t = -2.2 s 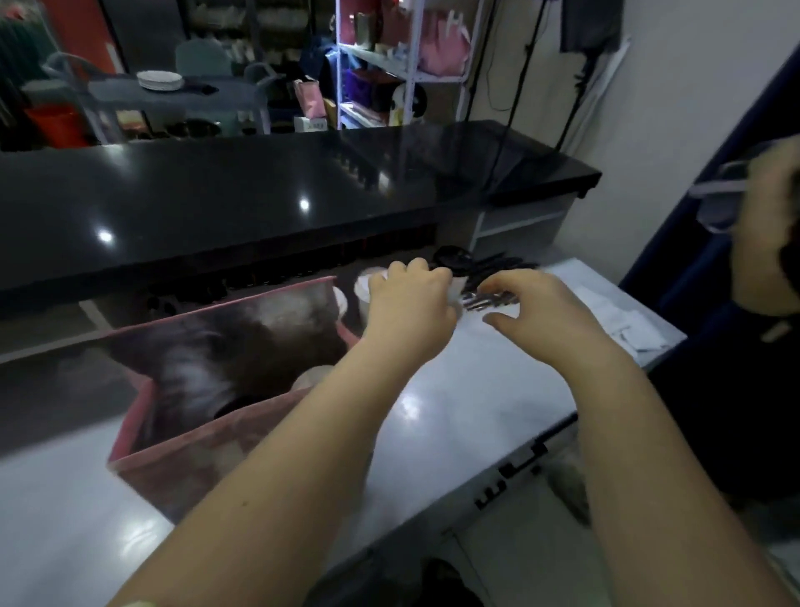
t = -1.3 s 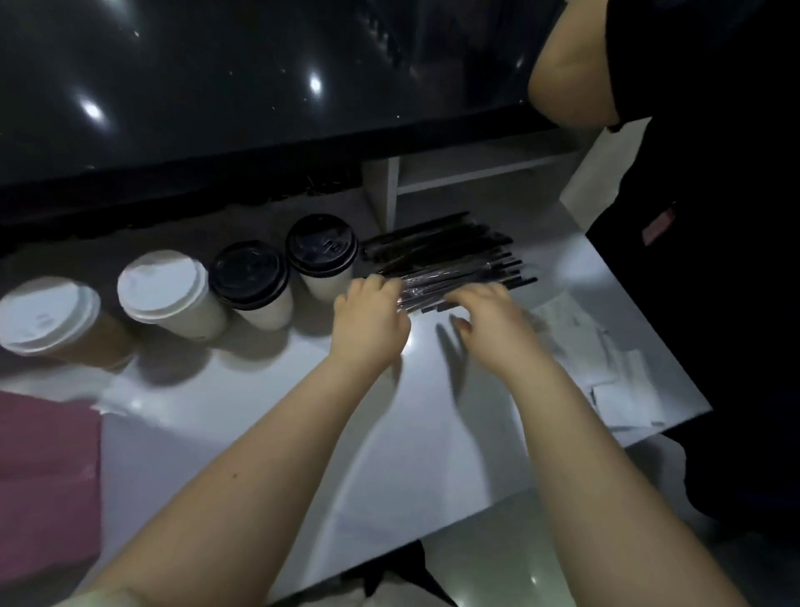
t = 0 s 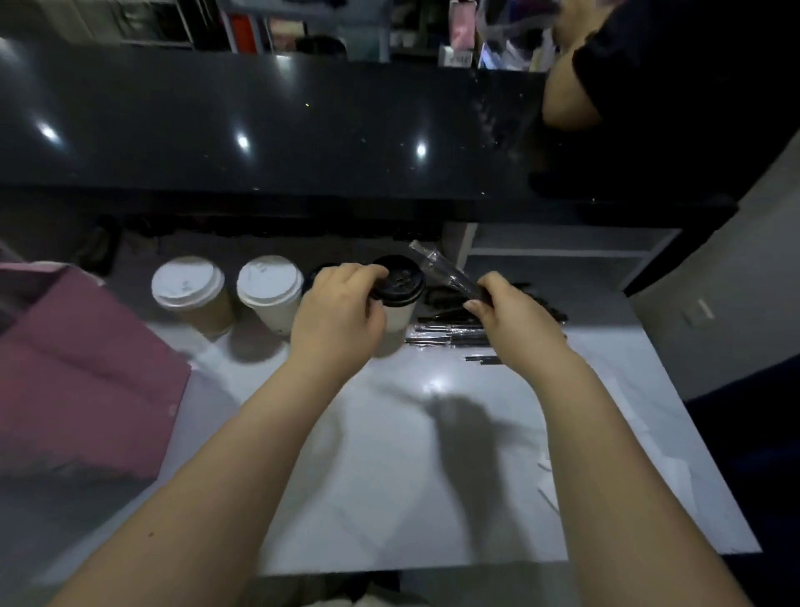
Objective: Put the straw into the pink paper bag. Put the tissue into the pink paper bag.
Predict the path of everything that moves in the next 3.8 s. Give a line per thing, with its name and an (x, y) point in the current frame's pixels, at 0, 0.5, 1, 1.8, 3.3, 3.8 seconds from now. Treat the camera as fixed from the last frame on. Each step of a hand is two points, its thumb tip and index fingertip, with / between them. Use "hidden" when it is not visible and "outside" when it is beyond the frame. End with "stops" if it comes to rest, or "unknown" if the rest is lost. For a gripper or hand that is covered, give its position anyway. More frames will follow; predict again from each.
wrapped black straws: (450, 274) (100, 177) outside hidden hidden hidden
left hand: (372, 304)/(379, 271) (89, 269)/(106, 219) outside outside outside (608, 528)/(614, 491)
right hand: (467, 297)/(478, 301) (128, 224)/(137, 236) outside outside/(0, 304) outside (645, 582)/(639, 545)

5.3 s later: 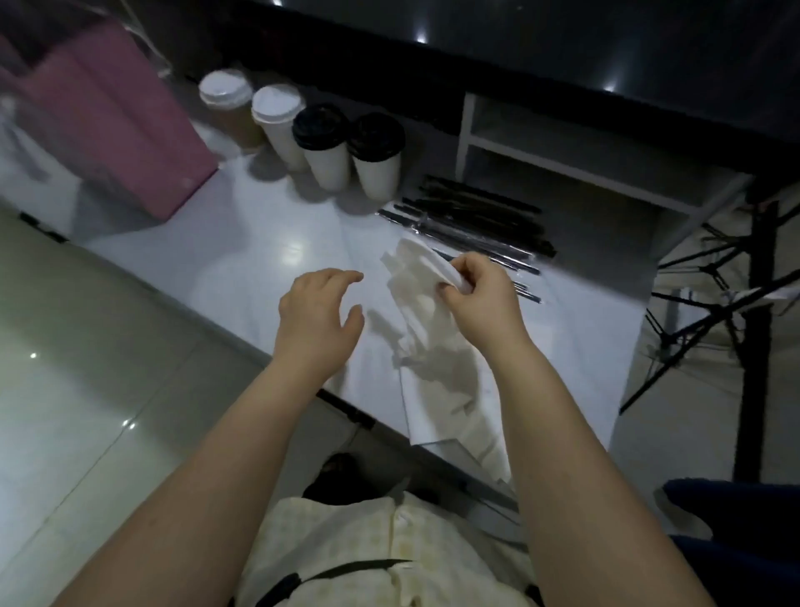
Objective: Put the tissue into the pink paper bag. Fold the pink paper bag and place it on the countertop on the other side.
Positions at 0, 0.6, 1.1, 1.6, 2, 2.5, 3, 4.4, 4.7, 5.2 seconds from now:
pink cat-print bag: (112, 119) (112, 119) (112, 119) (102, 133) (156, 156) (159, 150) (161, 150) (169, 155) (167, 156) (174, 159)
white tissue: (425, 278) (49, 259) outside outside outside (14, 56) (14, 56) hidden hidden hidden
left hand: (355, 306)/(357, 275) (31, 313)/(7, 275) outside outside outside outside outside outside (2, 41)/outside (11, 47)/outside
right hand: (441, 284)/(446, 280) (71, 251)/(57, 246) outside outside (43, 16)/outside outside (7, 47)/(72, 73) (74, 48)/(86, 37) (90, 64)/(47, 25) (86, 55)/(70, 42)

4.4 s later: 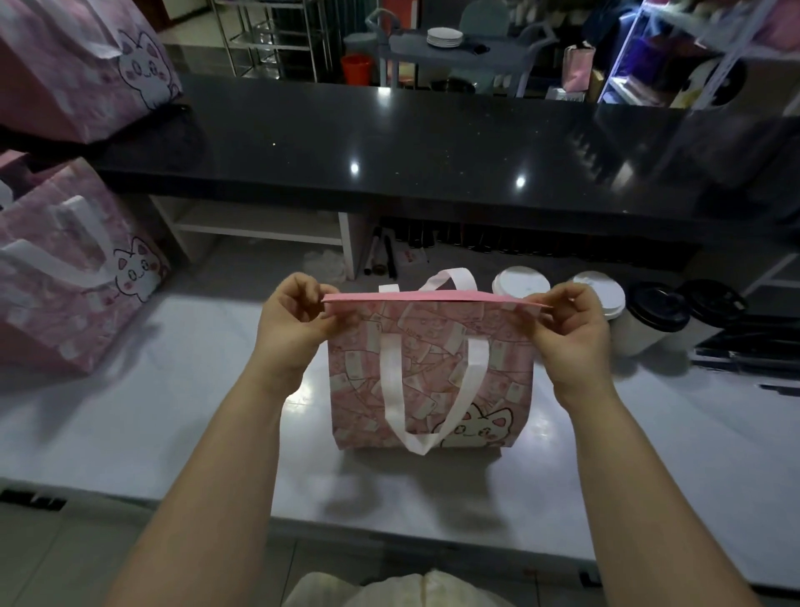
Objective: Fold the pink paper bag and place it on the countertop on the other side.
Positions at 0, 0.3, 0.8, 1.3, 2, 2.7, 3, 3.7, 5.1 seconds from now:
pink cat-print bag: (431, 369) (425, 370) (426, 370) (428, 377) (424, 379) (399, 351) (394, 344) (379, 341) (106, 520)
left hand: (352, 313)/(325, 302) (350, 315)/(344, 282) (338, 317)/(343, 309) (411, 306)/(419, 300) (399, 317)/(411, 315) (295, 295)/(316, 288) (284, 308)/(299, 296) (301, 388)/(298, 376) outside
right hand: (518, 311)/(544, 296) (508, 319)/(505, 296) (494, 309)/(486, 301) (438, 314)/(429, 304) (457, 326)/(452, 326) (498, 298)/(475, 295) (489, 293)/(471, 291) (459, 351)/(465, 343) (232, 461)/(220, 460)

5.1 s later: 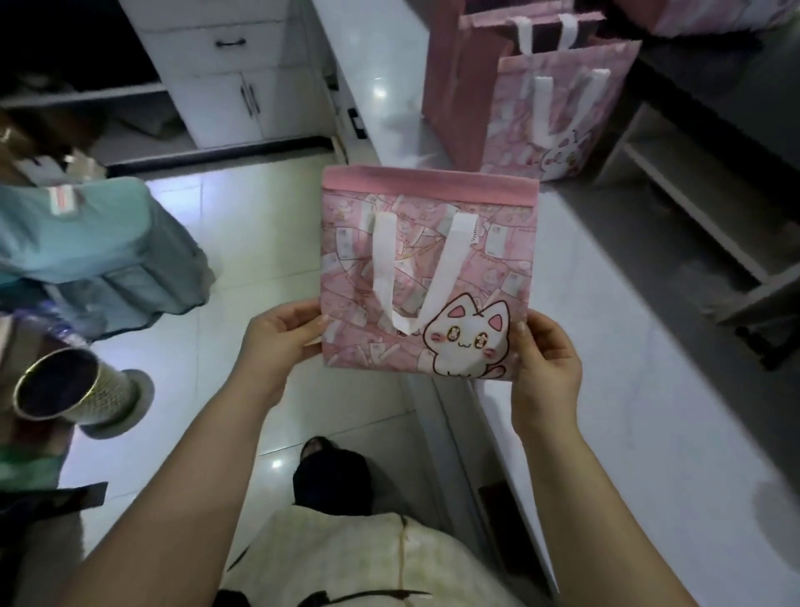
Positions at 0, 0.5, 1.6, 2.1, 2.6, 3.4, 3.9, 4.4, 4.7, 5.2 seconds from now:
pink cat-print bag: (428, 273) (190, 156) outside outside outside outside outside outside outside outside
left hand: (327, 317)/(330, 301) (156, 236)/(151, 219) (111, 36)/(108, 21) outside outside outside outside outside outside outside
right hand: (514, 323)/(514, 314) (314, 198)/(311, 187) (218, 12)/outside outside outside outside outside outside outside outside

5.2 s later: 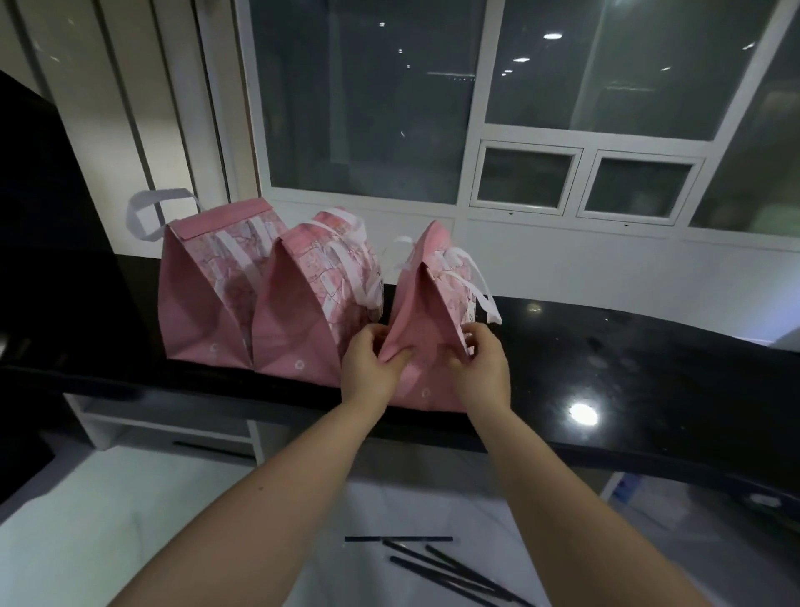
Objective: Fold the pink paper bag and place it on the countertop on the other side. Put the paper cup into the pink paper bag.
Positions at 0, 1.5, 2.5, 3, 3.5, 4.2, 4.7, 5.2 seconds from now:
pink cat-print bag: (431, 319) (423, 333) (393, 329) (376, 354) hidden hidden hidden hidden
left hand: (416, 349)/(398, 333) (390, 307)/(388, 305) (393, 382)/(395, 360) outside unknown
right hand: (445, 344)/(457, 330) (457, 320)/(462, 320) (469, 396)/(470, 372) outside unknown

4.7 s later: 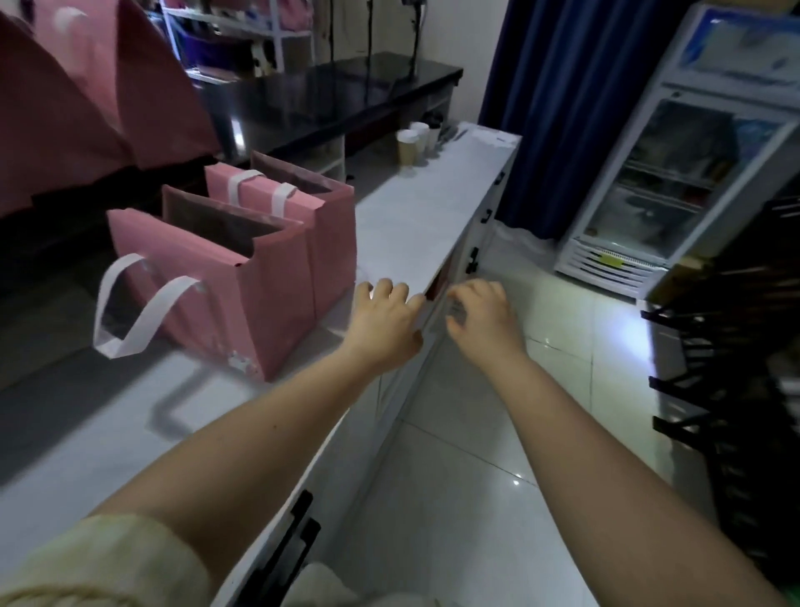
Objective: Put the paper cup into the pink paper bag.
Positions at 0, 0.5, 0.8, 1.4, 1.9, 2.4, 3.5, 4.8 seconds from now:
pink cat-print bag: (300, 225) (300, 225) (300, 225) (301, 199) (357, 219) (355, 227) (474, 202) (413, 151)
left hand: (417, 332)/(412, 303) (405, 200)/(394, 182) (367, 166)/(350, 154) (364, 199)/(367, 197) (355, 229)/(360, 218) (358, 259)/(354, 245) (430, 207)/(434, 201) (408, 157)/(408, 151)
right hand: (449, 313)/(448, 296) (433, 219)/(431, 200) (394, 181)/(385, 164) (374, 178)/(361, 169) (399, 184)/(372, 152) (398, 199)/(397, 187) (524, 212)/(525, 210) (444, 138)/(446, 135)

